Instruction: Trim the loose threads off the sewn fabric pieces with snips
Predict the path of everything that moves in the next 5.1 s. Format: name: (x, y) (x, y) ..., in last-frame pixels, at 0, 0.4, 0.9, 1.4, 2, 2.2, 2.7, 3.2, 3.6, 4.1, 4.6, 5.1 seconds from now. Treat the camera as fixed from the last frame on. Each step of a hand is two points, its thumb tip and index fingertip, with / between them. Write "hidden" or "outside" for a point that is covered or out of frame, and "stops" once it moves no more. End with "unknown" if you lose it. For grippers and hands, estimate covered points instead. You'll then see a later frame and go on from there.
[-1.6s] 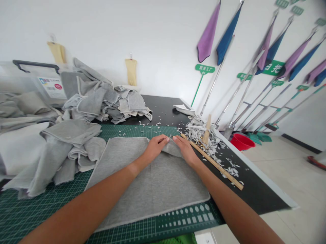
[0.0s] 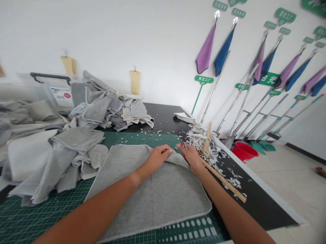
gray rectangular hemmed cloth: (151, 189) (152, 189) (154, 185) (152, 180) (152, 181) (153, 182) (153, 186) stops
left hand: (171, 150)/(172, 154) (171, 151)/(172, 154) (171, 151)/(172, 155) (171, 151)/(172, 154) (171, 151)/(172, 154) (170, 152)/(172, 154) (171, 153)/(172, 155) (172, 155)/(172, 157) stops

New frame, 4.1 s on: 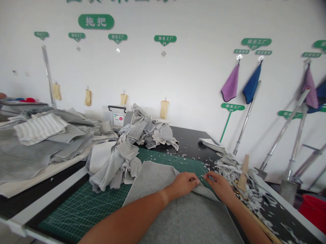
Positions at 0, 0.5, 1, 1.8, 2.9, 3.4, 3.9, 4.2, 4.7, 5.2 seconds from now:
gray rectangular hemmed cloth: (180, 210) (180, 211) (179, 211) (178, 206) (175, 191) (180, 152) (173, 188) (173, 203) (174, 211) (170, 217)
small thread snips: (211, 178) (210, 179) (210, 178) (210, 179) (220, 182) (263, 144) (212, 147) (197, 165) (193, 171) (192, 169)
left hand: (199, 182)/(199, 184) (199, 182)/(199, 184) (199, 183)/(199, 185) (197, 177)/(197, 182) (185, 131)/(187, 135) (157, 98)/(160, 103) (154, 133)/(154, 136) (167, 159)/(169, 155) (183, 168)/(184, 168) (182, 166)/(183, 167)
right hand: (204, 175)/(205, 179) (203, 176)/(204, 180) (203, 176)/(204, 180) (202, 176)/(202, 181) (213, 183)/(215, 189) (245, 144)/(264, 158) (206, 149)/(208, 155) (193, 164)/(195, 170) (188, 169)/(190, 175) (188, 169)/(189, 173)

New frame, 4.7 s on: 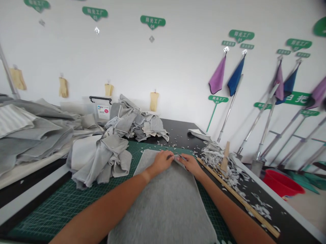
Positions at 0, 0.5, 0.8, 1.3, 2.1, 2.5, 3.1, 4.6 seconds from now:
gray rectangular hemmed cloth: (166, 196) (163, 202) (162, 202) (162, 202) (162, 202) (162, 203) (161, 207) (162, 203)

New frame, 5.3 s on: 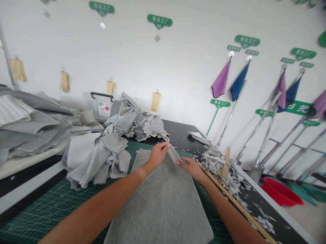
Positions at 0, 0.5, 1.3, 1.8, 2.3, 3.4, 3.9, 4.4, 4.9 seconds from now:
gray rectangular hemmed cloth: (162, 198) (166, 163) (161, 188) (162, 208) (162, 209) (165, 211) stops
small thread snips: (184, 161) (203, 159) (213, 157) (203, 165) (200, 167) hidden hidden hidden hidden
left hand: (169, 145)/(171, 149) (160, 109)/(161, 110) (129, 131)/(130, 133) (179, 161)/(181, 161) (182, 166)/(182, 167) (188, 165)/(189, 167) stops
right hand: (179, 162)/(180, 167) (195, 162)/(195, 165) (207, 158)/(216, 166) (198, 167)/(198, 170) (198, 174)/(200, 176) (194, 163)/(196, 170) (194, 163)/(195, 172) (192, 165)/(195, 173) (191, 166)/(192, 172)

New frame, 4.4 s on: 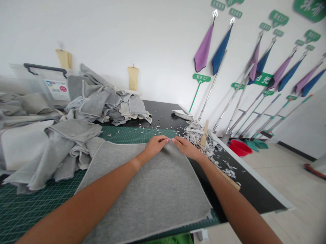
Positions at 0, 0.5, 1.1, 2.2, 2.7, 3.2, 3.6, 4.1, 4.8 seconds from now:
gray rectangular hemmed cloth: (148, 186) (147, 186) (147, 187) (147, 180) (157, 139) (149, 67) (137, 68) hidden hidden
small thread snips: hidden hidden hidden (188, 130) (211, 100) (244, 54) (248, 39) (179, 76) (171, 104)
left hand: (169, 140)/(171, 142) (169, 140)/(169, 143) (168, 141)/(170, 144) (159, 145)/(156, 145) unknown
right hand: (173, 140)/(176, 147) (172, 141)/(173, 146) (172, 140)/(173, 146) (182, 130)/(182, 131) (202, 99)/(204, 104) (227, 54)/(234, 64) (230, 40)/(239, 53) (164, 79)/(171, 94) (165, 107)/(163, 117)

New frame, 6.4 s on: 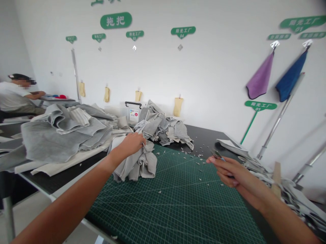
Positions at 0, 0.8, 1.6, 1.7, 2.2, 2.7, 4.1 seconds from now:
small thread snips: (219, 157) (211, 173) (216, 174) (213, 175) (207, 181) (213, 180) (212, 175)
gray cloth folded into a triangle: (144, 147) (190, 178) (189, 180) (195, 183) (199, 189) (200, 194) (196, 190)
left hand: (142, 144)/(145, 146) (176, 166)/(177, 167) (168, 168)/(176, 166) (173, 170)/(180, 169) (176, 174)/(182, 177) (177, 176)/(182, 179) (176, 169)/(179, 161)
right hand: (214, 158)/(210, 163) (207, 173)/(207, 177) (213, 171)/(210, 173) (209, 172)/(206, 170) (203, 179)/(201, 174) (210, 176)/(209, 180) (207, 173)/(207, 179)

